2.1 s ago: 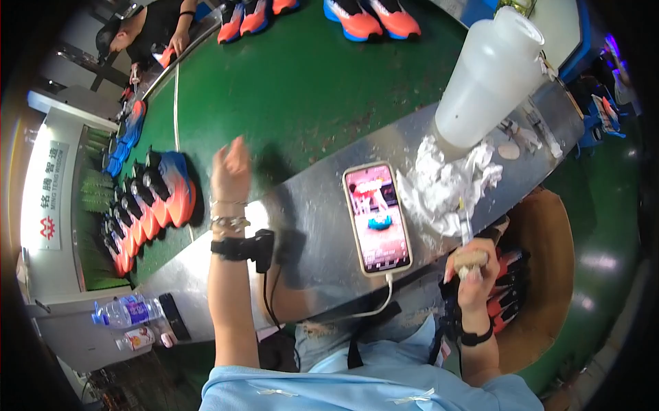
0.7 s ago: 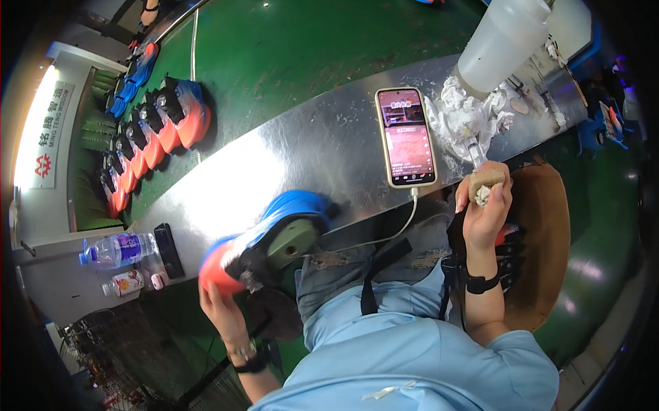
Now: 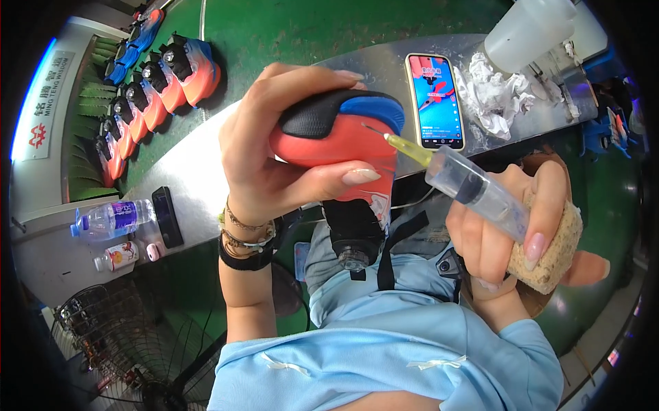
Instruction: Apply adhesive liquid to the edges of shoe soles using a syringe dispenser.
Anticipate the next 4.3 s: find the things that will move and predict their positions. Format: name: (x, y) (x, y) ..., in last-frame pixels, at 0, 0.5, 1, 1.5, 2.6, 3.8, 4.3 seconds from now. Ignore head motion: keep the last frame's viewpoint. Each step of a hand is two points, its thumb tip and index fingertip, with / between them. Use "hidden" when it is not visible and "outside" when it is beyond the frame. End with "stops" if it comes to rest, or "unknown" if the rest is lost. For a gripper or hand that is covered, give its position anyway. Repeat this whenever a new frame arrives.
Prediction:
syringe with padded plunger: (476, 191) (457, 157) (424, 150) (422, 168) (405, 134) (421, 171) (490, 172)
coral and blue sneaker: (345, 159) (337, 126) (322, 124) (325, 121) (299, 136) (352, 169) (402, 132)
left hand: (380, 181)/(329, 67) (349, 138)/(295, 34) (299, 91)/(250, 34) (258, 61)/(226, 37) (216, 138)/(210, 143) (369, 244)/(377, 210) (420, 165)/(425, 139)
right hand: (600, 273)/(538, 239) (585, 231)/(509, 193) (535, 183)/(448, 175) (488, 189)/(437, 192) (435, 143)/(409, 154) (472, 161)/(437, 187) (575, 205)/(505, 189)

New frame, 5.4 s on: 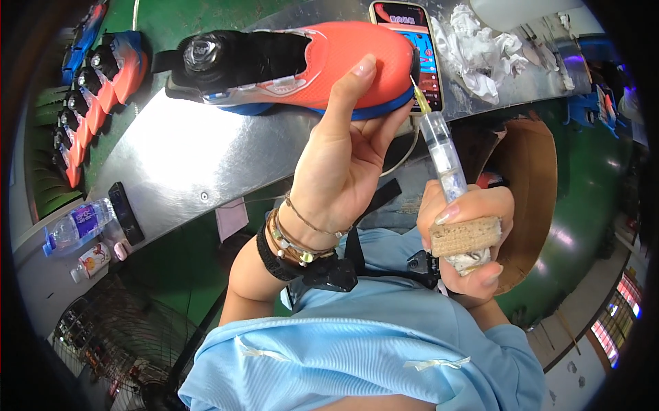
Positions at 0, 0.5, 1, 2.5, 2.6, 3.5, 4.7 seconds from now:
syringe with padded plunger: (445, 159) (497, 148) (527, 109) (510, 97) (510, 100) (497, 211) (376, 158)
coral and blue sneaker: (293, 70) (265, 36) (139, 41) stops
coral and blue sneaker: hidden hidden hidden (230, 218) (210, 224) (313, 151) (246, 109)
left hand: (363, 69)/(379, 69) (301, 52)/(321, 47) (153, 61)/(157, 57) (193, 259)/(196, 244) (175, 248)/(176, 231) (351, 261)/(278, 37) (139, 66)/(122, 29)
right hand: (475, 287)/(448, 205) (522, 288)/(494, 197) (550, 164)/(521, 133) (532, 119)/(512, 111) (533, 121)/(513, 114) (612, 310)/(563, 292) (466, 191)/(405, 186)

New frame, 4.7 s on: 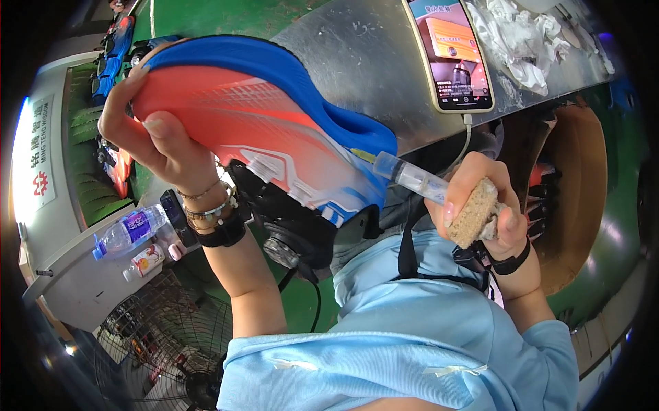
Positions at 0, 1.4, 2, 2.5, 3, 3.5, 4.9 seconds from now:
syringe with padded plunger: (416, 180) (383, 134) (387, 163) (422, 206) (504, 207) (508, 193) (570, 133)
coral and blue sneaker: (273, 139) (283, 143) (328, 188) (329, 185) (346, 155) (356, 138) (188, 26)
left hand: (149, 122)/(126, 79) (206, 184)/(212, 176) (342, 257)/(338, 224) (371, 248)/(386, 199) (416, 188)/(432, 138) (426, 144)/(435, 103) (178, 47)/(211, 34)
right hand: (509, 219)/(447, 207) (416, 145)/(396, 158) (435, 154)/(402, 178) (492, 214)/(452, 232) (604, 291)/(524, 241) (550, 330)/(515, 239) (582, 232)/(562, 164)

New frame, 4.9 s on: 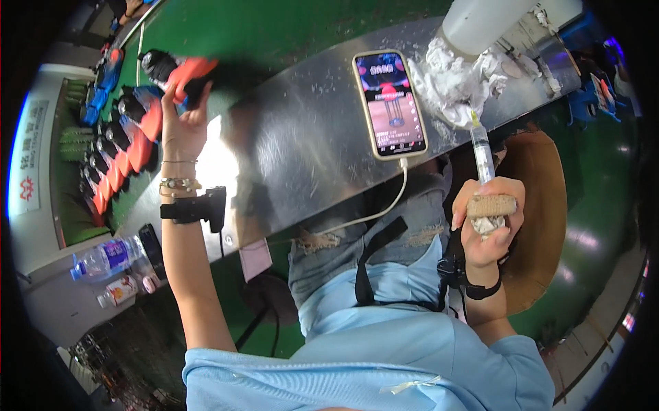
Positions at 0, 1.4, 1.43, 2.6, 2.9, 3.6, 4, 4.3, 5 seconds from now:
syringe with padded plunger: (483, 159) (510, 128) (510, 128) (457, 239) (450, 209) (404, 167) (377, 181) (384, 198) (391, 185)
coral and blue sneaker: (179, 75) (181, 94) stops
coral and blue sneaker: hidden outside outside (294, 210) (304, 195) (287, 148) (277, 150) (274, 159) (274, 168)
left hand: (169, 93)/(197, 85) outside (278, 10)/(286, 10) (330, 221)/(272, 121) (342, 237)/(289, 92) (240, 121)/(217, 58) (209, 95)/(197, 62) (189, 91)/(185, 71) (189, 117)/(185, 104)
right hand: (501, 237)/(482, 187) (549, 182)/(520, 158) (546, 178)/(517, 155) (583, 332)/(514, 302) (588, 286)/(514, 264) (529, 208)/(451, 193) (477, 201)/(405, 206) (462, 212)/(407, 220) (447, 202)/(410, 209)

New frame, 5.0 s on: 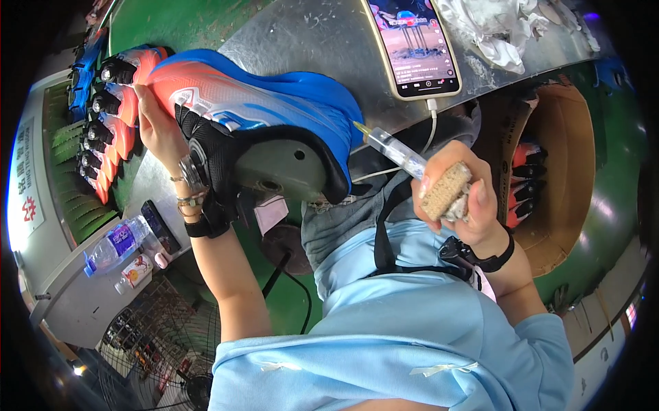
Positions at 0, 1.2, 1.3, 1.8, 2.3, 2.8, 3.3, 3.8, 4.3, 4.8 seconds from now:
syringe with padded plunger: (398, 153) (372, 135) (374, 142) (401, 177) (495, 188) (522, 175) (516, 156) (502, 171) (595, 144) (618, 167)
coral and blue sneaker: (257, 128) (301, 165) (302, 165) (310, 160) (333, 127) (352, 110) (339, 68) (330, 58) (333, 65) (329, 68)
left hand: (144, 97)/(143, 83) (301, 249)/(305, 220) (311, 252)/(311, 215) (344, 249)/(356, 202) (405, 187)/(417, 132) (425, 138)/(426, 92) (420, 77)/(427, 60) (390, 52)/(417, 54) (393, 79)/(418, 68) (409, 90)/(435, 86)
right hand: (481, 187)/(427, 186) (441, 121)/(391, 151) (444, 130)/(394, 160) (480, 166)/(426, 195) (601, 255)/(513, 227) (599, 267)/(527, 215) (549, 310)/(513, 210) (509, 322)/(504, 231) (464, 277)/(555, 172) (460, 253)/(565, 181)

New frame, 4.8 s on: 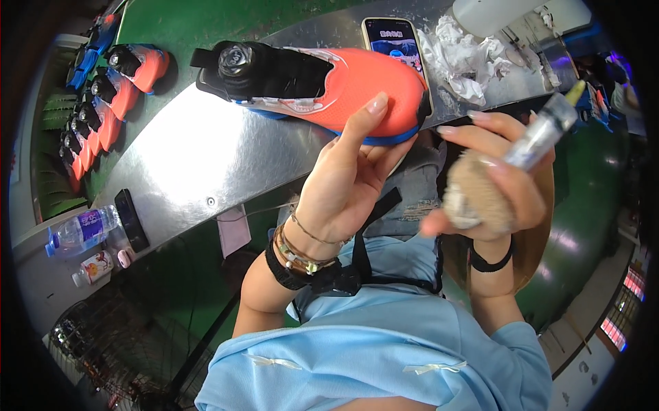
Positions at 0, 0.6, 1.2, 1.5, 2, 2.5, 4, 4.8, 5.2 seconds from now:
syringe with padded plunger: (537, 139) (494, 94) (509, 115) (507, 92) (367, 138) (378, 126) (514, 93) (521, 95) (500, 88)
coral and blue sneaker: (314, 87) (217, 152) (221, 186) (224, 192) (226, 192) (224, 187) (158, 55) stops
coral and blue sneaker: hidden hidden hidden hidden hidden hidden outside (276, 81) (244, 176)
left hand: (374, 105)/(395, 107) (153, 225)/(117, 200) (238, 220)/(176, 203) (218, 217)/(203, 223) (225, 217)/(211, 223) (225, 210)/(210, 211) outside (228, 147)/(249, 140) (168, 211)/(168, 196)
right hand: (412, 230)/(488, 153) (507, 139)/(493, 100) (526, 146)/(510, 118) (523, 123)/(508, 97) (348, 236)/(356, 161) (341, 214)/(367, 143) (553, 145)/(520, 111) (553, 141)/(524, 100) (533, 115)/(507, 96)

